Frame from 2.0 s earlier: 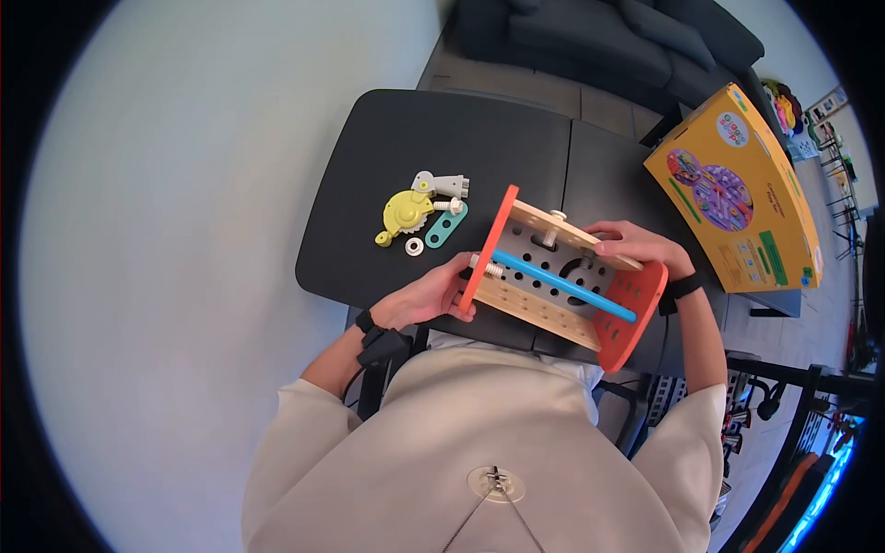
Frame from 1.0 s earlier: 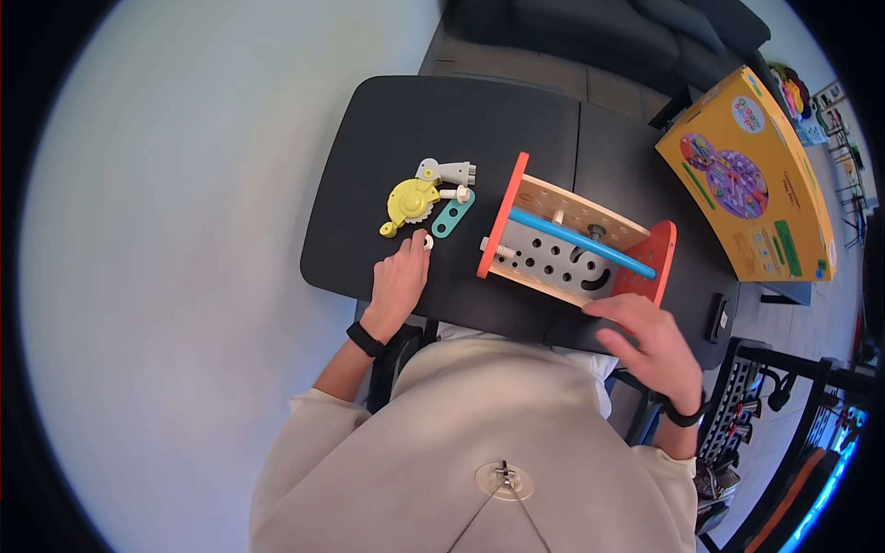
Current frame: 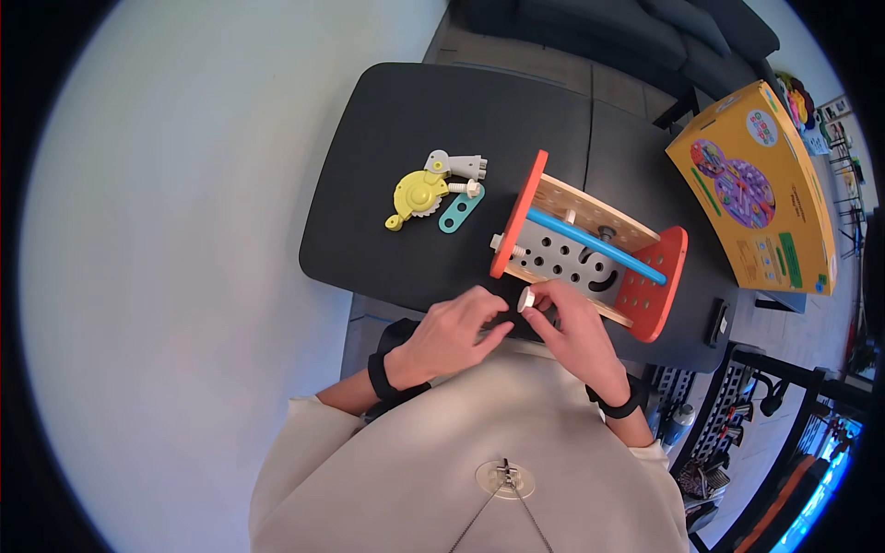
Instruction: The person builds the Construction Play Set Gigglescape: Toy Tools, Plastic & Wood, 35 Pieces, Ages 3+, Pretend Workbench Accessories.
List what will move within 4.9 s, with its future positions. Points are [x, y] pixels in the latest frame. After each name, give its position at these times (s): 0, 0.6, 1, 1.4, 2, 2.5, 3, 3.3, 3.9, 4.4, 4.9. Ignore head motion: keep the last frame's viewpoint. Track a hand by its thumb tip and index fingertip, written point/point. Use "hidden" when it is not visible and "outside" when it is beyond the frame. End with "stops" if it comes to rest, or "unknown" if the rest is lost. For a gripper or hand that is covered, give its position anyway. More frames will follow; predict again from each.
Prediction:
wooden toy workbench with orange ends: [588, 250] [604, 244] stops
white toy nut: [526, 299] [580, 270] [566, 274] [555, 265] [543, 261] stops
white toy bolt: [507, 246] [516, 252] [520, 257] stops
left hand: [499, 324]/[501, 301] [510, 300]/[516, 249] [507, 248]/[512, 243] [511, 246]/[511, 250] stops
right hand: [526, 313]/[532, 296] [585, 275]/[591, 258] [570, 278]/[574, 263] [557, 264]/[560, 256] [546, 257]/[548, 251] [547, 266]/[547, 253] [547, 261]/[551, 258] stops

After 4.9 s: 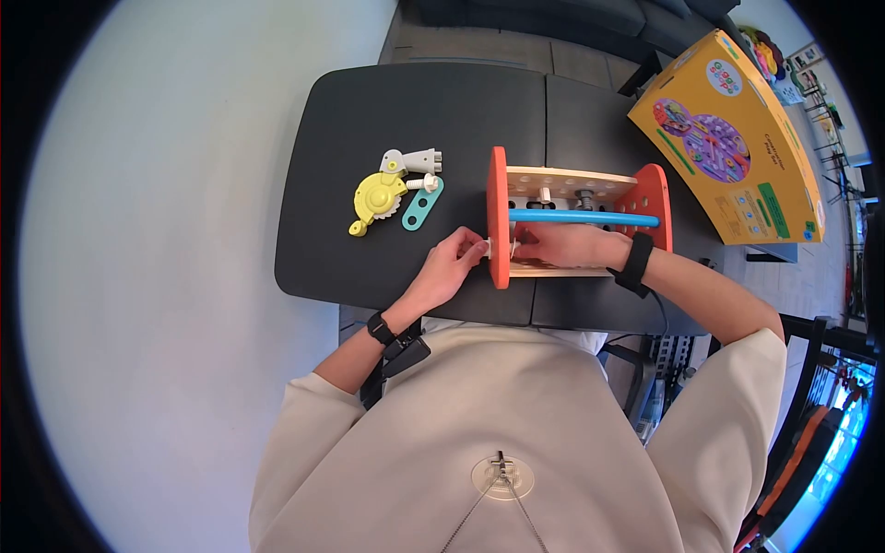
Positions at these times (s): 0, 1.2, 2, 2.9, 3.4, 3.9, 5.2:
left hand: [482, 240]/[479, 245] [482, 240]/[479, 244] [483, 241]/[480, 244] [484, 241]/[479, 245] [481, 241]/[481, 242] [485, 243]/[481, 243] [486, 177]/[500, 195]
right hand: [514, 248]/[519, 243] [506, 245]/[518, 241] [509, 242]/[517, 235] [503, 248]/[500, 240] [506, 254]/[497, 242] [497, 246]/[498, 243] [673, 192]/[640, 204]

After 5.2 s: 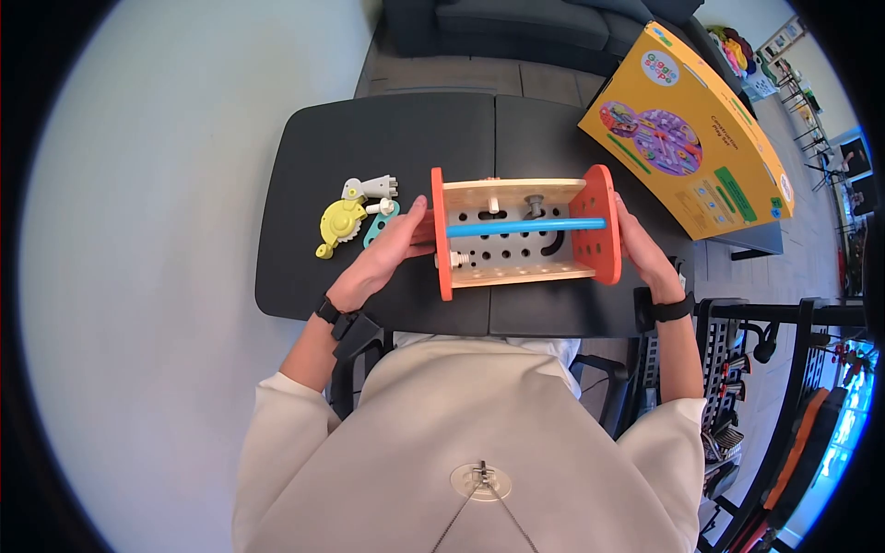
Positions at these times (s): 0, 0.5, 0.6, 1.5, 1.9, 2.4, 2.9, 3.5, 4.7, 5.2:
wooden toy workbench with orange ends: [523, 232] [508, 165] [506, 177] [500, 200] stops
white toy screw: [382, 207] [382, 207] [382, 207] [388, 198] [513, 208] [581, 210] stops
white toy bolt: [442, 260] [411, 121] [412, 142] [414, 170] stops
left hand: [424, 194]/[447, 211] [384, 182]/[402, 161] [407, 211]/[415, 182] [392, 205]/[381, 186] [519, 227]/[498, 169] [592, 228]/[580, 171] [576, 229]/[588, 170] [579, 228]/[586, 155] [573, 224]/[575, 146] [574, 229]/[577, 150]
right hand: [615, 189]/[588, 207] [631, 199]/[610, 170] [611, 205]/[608, 175] [606, 219]/[606, 186] [567, 226]/[556, 200] [599, 220]/[582, 199] [597, 221]/[589, 202] [581, 213]/[594, 201] [605, 217]/[605, 202] [594, 214]/[599, 198]

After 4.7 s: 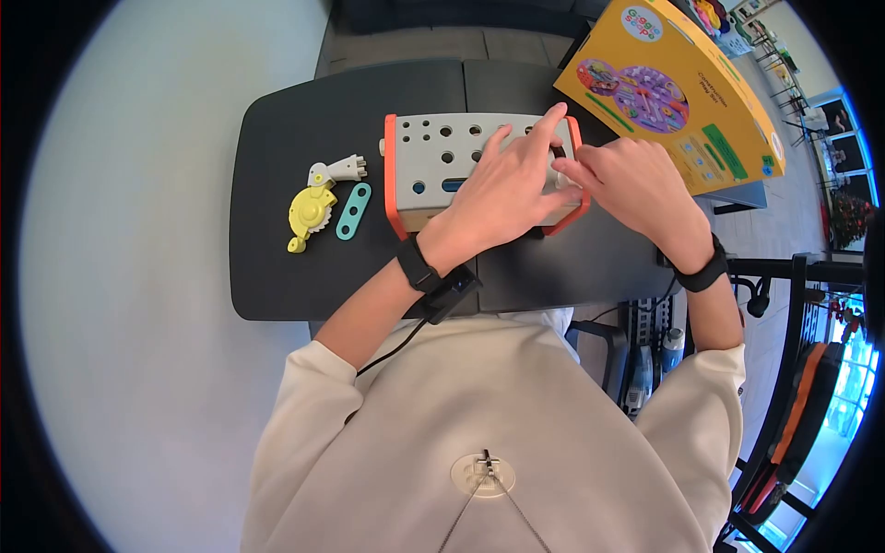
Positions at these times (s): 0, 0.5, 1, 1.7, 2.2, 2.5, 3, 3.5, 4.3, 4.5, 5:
left hand: [564, 190]/[560, 106] [565, 196]/[562, 110] [573, 196]/[561, 110] [562, 201]/[564, 108] [549, 187]/[563, 104] [552, 189]/[559, 101] [542, 184]/[564, 107] [532, 180]/[562, 107] [533, 186]/[560, 111] [550, 192]/[572, 121] [407, 171]/[398, 122]
right hand: [596, 181]/[595, 165] [585, 177]/[589, 160] [581, 180]/[584, 160] [564, 174]/[576, 162] [569, 182]/[579, 168] [552, 181]/[574, 176] [578, 188]/[583, 172] [580, 190]/[589, 179] [559, 186]/[574, 177] stops

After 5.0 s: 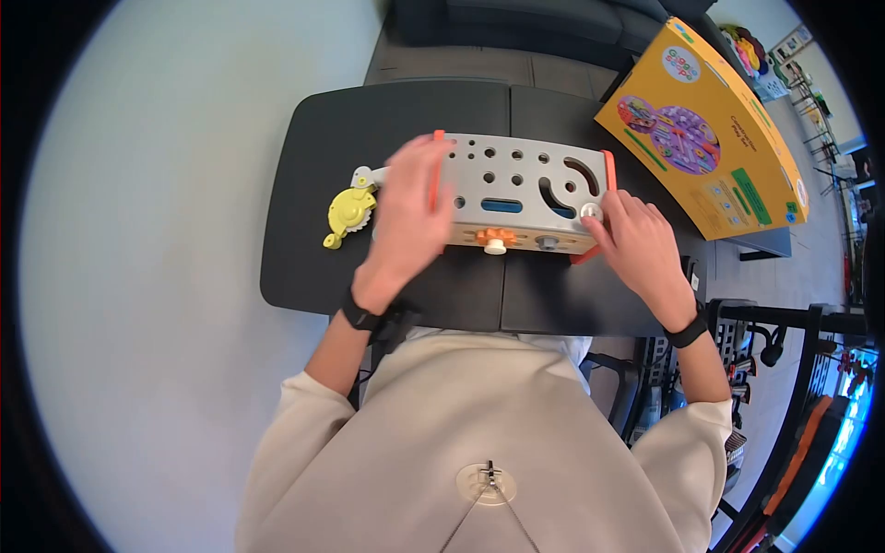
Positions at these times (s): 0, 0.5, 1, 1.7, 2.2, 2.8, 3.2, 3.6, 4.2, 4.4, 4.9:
yellow and gray toy circular saw: [354, 206] [358, 197] [363, 132] [428, 125] [446, 161] [455, 157] [456, 161] [458, 166] [456, 172] [452, 185] [458, 157]
left hand: [451, 185]/[448, 138] [366, 215]/[342, 180] [364, 153]/[346, 106] [414, 166]/[414, 91] [473, 166]/[460, 112] [512, 57]/[518, 85] [530, 73]/[520, 104] [522, 80]/[514, 99] [516, 80]/[521, 75] [521, 105]/[532, 82] [460, 72]/[465, 49]
right hand: [588, 216]/[609, 211] [602, 205]/[619, 200] [572, 154]/[591, 144] [465, 137]/[453, 92] [466, 135]/[439, 109] [477, 138]/[462, 122] [488, 144]/[479, 130] [485, 147]/[480, 135] [498, 135]/[507, 139] [500, 132]/[509, 139] [490, 123]/[457, 109]

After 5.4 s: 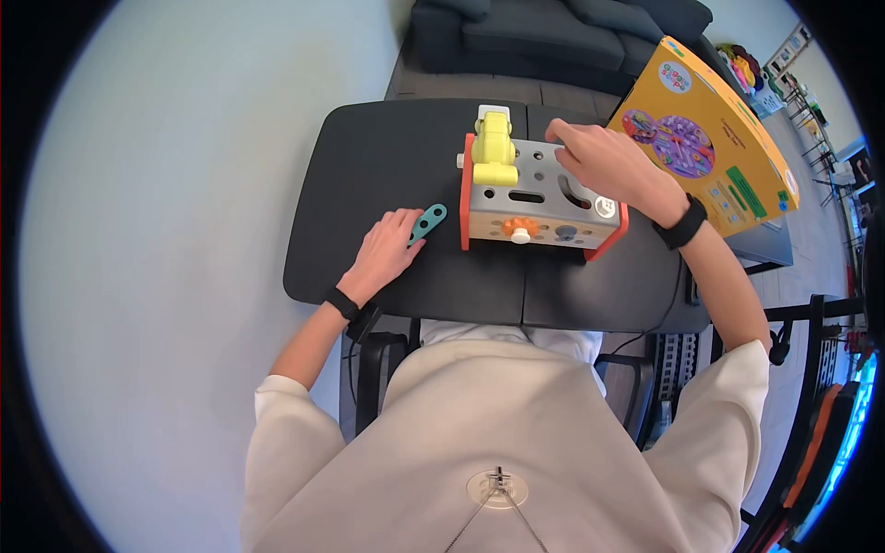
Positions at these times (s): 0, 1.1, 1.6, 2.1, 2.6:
teal three-hole strip: [426, 224] [486, 195] [489, 195] [489, 195] [495, 191]
left hand: [420, 238]/[421, 209] [460, 191]/[472, 149] [465, 194]/[473, 145] [474, 198]/[466, 133] [427, 162]/[412, 99]
right hand: [564, 146]/[558, 135] [517, 214]/[533, 192] [523, 213]/[536, 190] [596, 224]/[606, 199] [699, 286]/[718, 293]

